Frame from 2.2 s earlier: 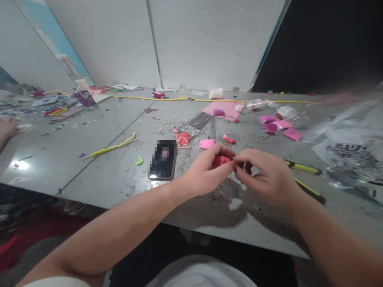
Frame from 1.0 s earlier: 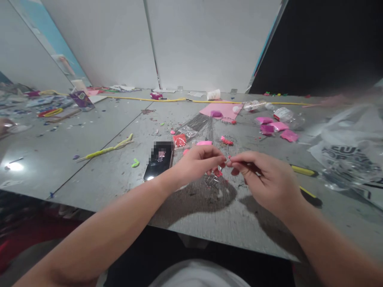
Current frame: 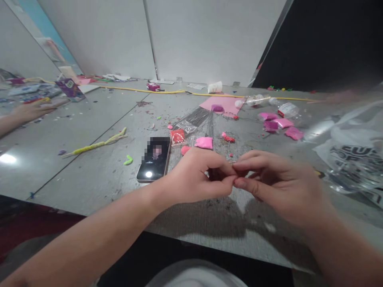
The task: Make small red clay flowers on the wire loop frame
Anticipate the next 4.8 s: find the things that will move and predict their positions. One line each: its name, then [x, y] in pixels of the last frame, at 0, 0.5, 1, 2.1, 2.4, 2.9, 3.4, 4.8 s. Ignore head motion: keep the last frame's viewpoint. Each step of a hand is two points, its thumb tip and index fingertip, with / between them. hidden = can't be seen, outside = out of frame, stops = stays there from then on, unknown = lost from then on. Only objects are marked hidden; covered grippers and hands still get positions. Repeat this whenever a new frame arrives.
small red clay flower: hidden [251, 175] [246, 172] [244, 167] [243, 163] [246, 169] [242, 178] [240, 166]
left hand: [232, 181]/[230, 186] [231, 158]/[228, 161] [243, 182]/[240, 177] [184, 146]/[186, 150] [185, 153]/[182, 158] [241, 174]/[243, 168] [237, 181]/[242, 185] [198, 171]/[203, 175]
right hand: [232, 180]/[232, 170] [243, 173]/[238, 169] [235, 171]/[241, 166] [237, 165]/[242, 166] [236, 163]/[241, 164] [240, 168]/[242, 170] [235, 175]/[239, 175] [234, 164]/[237, 170]

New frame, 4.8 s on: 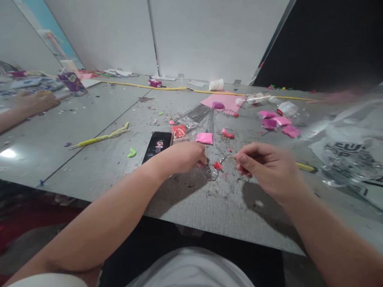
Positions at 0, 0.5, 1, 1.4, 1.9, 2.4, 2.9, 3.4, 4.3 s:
small red clay flower: [238, 157] [240, 155] [251, 171] [247, 175] [243, 174] [243, 174] [241, 173] [240, 177] [241, 181]
left hand: [198, 164]/[203, 168] [206, 156]/[210, 161] [237, 181]/[239, 169] [237, 186]/[243, 175] [242, 186]/[243, 177] [242, 184]/[244, 177] [239, 182]/[245, 176] [240, 186]/[249, 182] [243, 190]/[246, 186]
right hand: [232, 155]/[235, 161] [237, 152]/[239, 159] [249, 173]/[254, 179] [246, 176]/[253, 185] [245, 173]/[249, 185] [247, 172]/[250, 185] [244, 172]/[249, 182] [243, 175]/[250, 183] [241, 181]/[254, 186]

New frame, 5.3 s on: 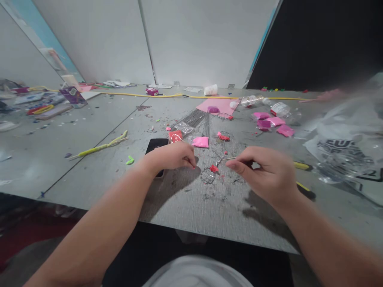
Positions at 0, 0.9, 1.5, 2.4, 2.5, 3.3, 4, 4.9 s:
red clay lump: hidden [186, 150] [205, 152] [190, 150] [191, 151] [185, 149] stops
left hand: [191, 167]/[194, 170] [184, 153]/[187, 152] [205, 157]/[205, 153] [189, 153]/[192, 152] [191, 155]/[194, 151] [225, 159]/[217, 169] [220, 164]/[214, 170] [187, 162]/[196, 164]
right hand: [224, 164]/[237, 171] [223, 159]/[233, 171] [217, 161]/[216, 158] [229, 149]/[230, 157] [227, 151]/[227, 155] [229, 166]/[211, 152] [220, 163]/[219, 164] [223, 156]/[224, 163]

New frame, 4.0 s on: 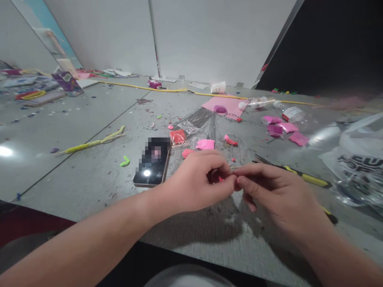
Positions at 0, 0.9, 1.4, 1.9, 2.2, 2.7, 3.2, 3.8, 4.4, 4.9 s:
small red clay flower: hidden [243, 173] [235, 175] [234, 175] [247, 171] [261, 194] [256, 195] [253, 194] [252, 195] [255, 201]
left hand: [233, 180]/[226, 187] [190, 168]/[200, 171] [189, 170]/[194, 177] [188, 170]/[192, 178] [211, 168]/[215, 170] [253, 203]/[258, 200] [255, 205]/[258, 201] [250, 204]/[255, 199] [254, 209]/[263, 199] [262, 214]/[277, 210]
right hand: [234, 179]/[232, 178] [240, 171]/[238, 178] [233, 174]/[234, 183] [231, 173]/[233, 183] [245, 170]/[243, 177] [255, 192]/[248, 180] [256, 196]/[248, 183] [256, 197]/[249, 183] [255, 197]/[251, 189] [257, 203]/[256, 194]

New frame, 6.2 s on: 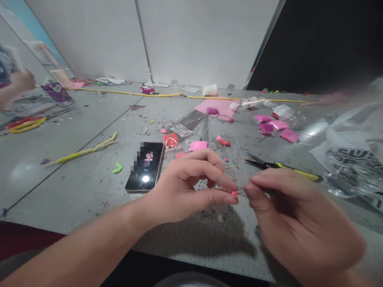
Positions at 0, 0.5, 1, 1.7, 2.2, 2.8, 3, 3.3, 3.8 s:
small red clay flower: [235, 195] [230, 182] [231, 179] [228, 173] [228, 169] [232, 176] [232, 176] [233, 177] [235, 185]
left hand: [237, 206]/[237, 197] [231, 192]/[235, 184] [236, 189]/[231, 185] [232, 176]/[232, 177] [231, 170]/[230, 174] [235, 180]/[234, 176] [235, 179]/[234, 174] [233, 179]/[231, 175] [235, 188]/[234, 183]
right hand: [245, 187]/[248, 182] [247, 185]/[246, 175] [237, 182]/[231, 180] [235, 176]/[230, 177] [235, 177]/[228, 174] [239, 186]/[230, 180] [240, 186]/[232, 182] [238, 180]/[240, 177] [239, 188]/[239, 187]

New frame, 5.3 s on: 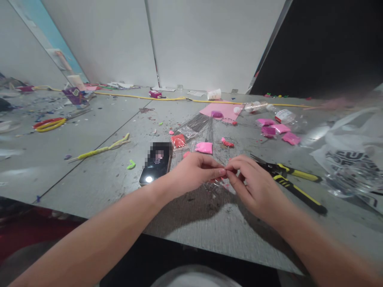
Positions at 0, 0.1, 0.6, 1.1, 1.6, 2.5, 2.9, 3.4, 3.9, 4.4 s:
red clay lump: [187, 155] [187, 155] [187, 155] [195, 151] [203, 146] hidden hidden hidden hidden [198, 164]
small red clay flower: [226, 171] [227, 171] [239, 164] [239, 164] hidden hidden hidden hidden hidden hidden
left hand: [231, 173]/[227, 180] [232, 173]/[226, 179] [190, 150]/[195, 151] unknown
right hand: [229, 173]/[226, 177] [230, 173]/[226, 176] [238, 160]/[240, 160] [236, 163]/[240, 162] [232, 181]/[237, 183] [218, 190]/[218, 198] [214, 180]/[211, 184] [220, 186]/[213, 179] [217, 196]/[212, 181] [227, 186]/[218, 173]

